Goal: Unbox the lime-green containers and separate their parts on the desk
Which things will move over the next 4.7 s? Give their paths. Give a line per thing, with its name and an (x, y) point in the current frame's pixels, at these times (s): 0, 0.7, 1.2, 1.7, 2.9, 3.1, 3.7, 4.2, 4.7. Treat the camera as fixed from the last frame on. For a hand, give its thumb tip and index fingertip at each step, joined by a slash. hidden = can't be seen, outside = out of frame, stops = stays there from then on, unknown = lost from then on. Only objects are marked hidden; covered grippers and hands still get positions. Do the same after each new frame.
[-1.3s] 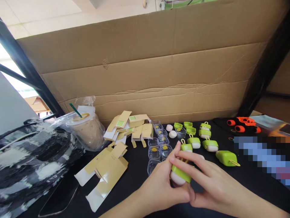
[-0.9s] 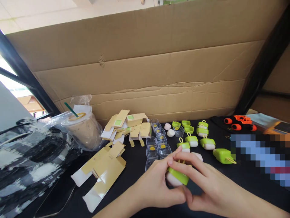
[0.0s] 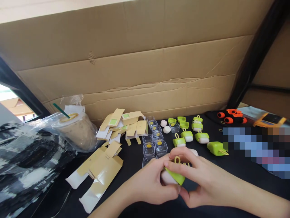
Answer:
lime-green cap: (175, 174) (187, 143) (190, 130) (167, 152) (176, 166) (181, 166) (190, 109) (187, 116) (186, 118)
pale pink rounded insert: (168, 178) (166, 156) (158, 153) (159, 163) (162, 166) (161, 164) (165, 175) (167, 175) (175, 189)
yellow plastic loop: (177, 160) hidden hidden (174, 146) (182, 162) (181, 163) (185, 182) (186, 182) (193, 194)
left hand: (175, 191)/(185, 169) (172, 155)/(167, 140) (162, 151)/(161, 146) (174, 153)/(173, 155) (176, 165)/(177, 164) (173, 165)/(171, 165) (183, 183)/(183, 180) (186, 185)/(182, 181) (194, 200)/(189, 195)
right hand: (184, 183)/(165, 168) (188, 154)/(185, 135) (190, 138)/(186, 123) (177, 150)/(171, 142) (175, 176)/(165, 151) (181, 178)/(171, 158) (186, 109)/(186, 106) (180, 115)/(178, 113) (197, 200)/(185, 195)

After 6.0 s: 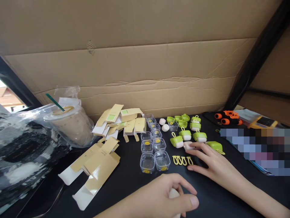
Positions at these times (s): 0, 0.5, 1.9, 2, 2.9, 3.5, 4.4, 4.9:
pale pink rounded insert: (174, 197) (174, 162) (164, 134) stops
lime-green cap: (177, 140) (177, 140) (176, 141) (175, 141) (171, 142) (175, 147) (191, 114) (190, 116)
pale pink rounded insert: (179, 145) hidden (179, 145) (178, 145) (170, 150) (174, 154) (171, 141) (172, 140)
yellow plastic loop: (174, 134) (174, 134) (173, 135) (174, 135) (177, 136) (180, 132) (185, 126) hidden
left hand: (198, 202)/(194, 196) (177, 161)/(169, 151) (195, 194)/(186, 200) (189, 186)/(190, 193) (172, 133)/(171, 138) (189, 155)/(171, 143) (181, 152)/(171, 137) (172, 146)/(175, 139)
right hand: (189, 165)/(186, 153) (183, 174)/(176, 153) (171, 133)/(174, 137) (172, 133)/(174, 136) (177, 158)/(169, 134) (185, 159)/(169, 140) (193, 113)/(189, 108) (194, 115)/(188, 110)

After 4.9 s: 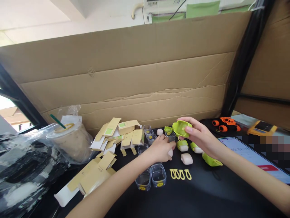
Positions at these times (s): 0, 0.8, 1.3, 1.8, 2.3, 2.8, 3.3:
lime-green cap: (182, 128) (173, 134) (159, 156) (159, 162) (159, 164) (161, 168) (178, 172)
yellow plastic loop: hidden hidden (167, 152) (169, 159) (167, 163) (170, 167) (187, 175)
left hand: (170, 158)/(173, 151) (171, 155)/(174, 153) (163, 158)/(165, 157) (166, 167)/(162, 167) (165, 167)/(166, 166) (170, 172)/(167, 170) (174, 172)/(169, 174)
right hand: (184, 128)/(179, 122) (172, 141)/(173, 129) (169, 157)/(163, 154) (165, 163)/(164, 161) (165, 166)/(164, 166) (166, 183)/(157, 157) (181, 182)/(168, 166)

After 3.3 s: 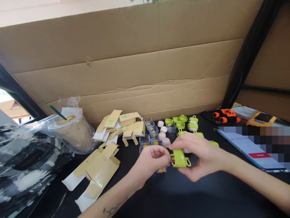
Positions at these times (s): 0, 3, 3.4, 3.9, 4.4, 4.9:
lime-green cap: (179, 159) hidden (178, 119) stops
lime-green cap with flap: (182, 134) (182, 134) (182, 134) (180, 135) (175, 133) (156, 160)
white rounded insert: (184, 139) (184, 139) (184, 139) (180, 139) (176, 139) (159, 169)
yellow plastic loop: (180, 130) (180, 130) (178, 129) (176, 128) (173, 126) (153, 148)
pale pink rounded insert: hidden (164, 117) (154, 119) stops
right hand: (182, 168)/(170, 153) (163, 119)/(161, 117) (151, 119)/(151, 116) (177, 138)/(173, 134) (177, 144)/(178, 131) (185, 165)/(186, 160)

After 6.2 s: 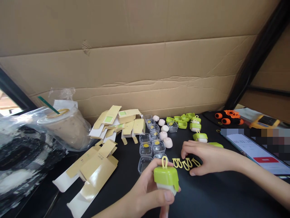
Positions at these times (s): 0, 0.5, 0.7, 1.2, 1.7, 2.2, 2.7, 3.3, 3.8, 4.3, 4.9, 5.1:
lime-green cap with flap: (166, 176) (167, 176) (167, 178) (167, 178) (166, 177) (170, 191) (171, 190) (171, 191) (175, 195) (175, 189) (201, 136) (207, 130)
white rounded insert: (166, 188) (167, 189) (168, 190) (167, 191) (163, 188) (168, 202) (168, 202) (167, 204) (170, 203) (174, 202) (179, 173) (179, 150)
yellow plastic loop: (164, 162) (166, 163) (166, 163) (166, 164) (165, 163) (169, 176) (171, 176) (173, 180) (175, 180) (176, 175) hidden hidden
left hand: (175, 197)/(172, 169) (175, 195)/(172, 169) (176, 197)/(173, 170) (176, 196)/(174, 170) (175, 193)/(168, 161) (178, 201)/(173, 162) outside/(176, 162) outside/(168, 158) (182, 212)/(162, 157) outside/(167, 160) (192, 192)/(182, 156) (176, 155)/(185, 152)
right hand: (194, 173)/(186, 162) (193, 171)/(187, 158) (191, 166)/(189, 162) (197, 167)/(194, 160) (180, 201)/(164, 172) (180, 209)/(165, 192) (184, 203)/(171, 192) (180, 199)/(168, 182) (172, 178)/(173, 189) (176, 170)/(177, 181) (199, 128)/(193, 129) (206, 122)/(200, 121)

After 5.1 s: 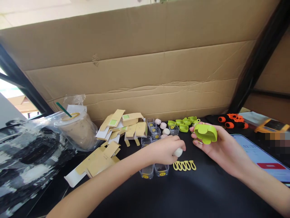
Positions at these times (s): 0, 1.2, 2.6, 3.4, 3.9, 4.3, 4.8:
lime-green cap with flap: (206, 133) (197, 144) (172, 180) (179, 186) (226, 132) (229, 126) (220, 124)
white rounded insert: (178, 152) (174, 156) (172, 155) stops
yellow plastic loop: hidden hidden (175, 174) (181, 180) (192, 156) (203, 166) (198, 166)
left hand: (175, 158)/(184, 154) (171, 166)/(177, 158) (178, 189)/(174, 187) (180, 197)/(173, 191) (192, 161)/(189, 152) (203, 165)/(203, 165) (199, 159)/(197, 159)
right hand: (203, 126)/(197, 125) (193, 134)/(189, 138) (177, 180)/(179, 183) (181, 204)/(171, 172) (234, 126)/(218, 120) (237, 123)/(222, 116) (228, 118)/(216, 112)

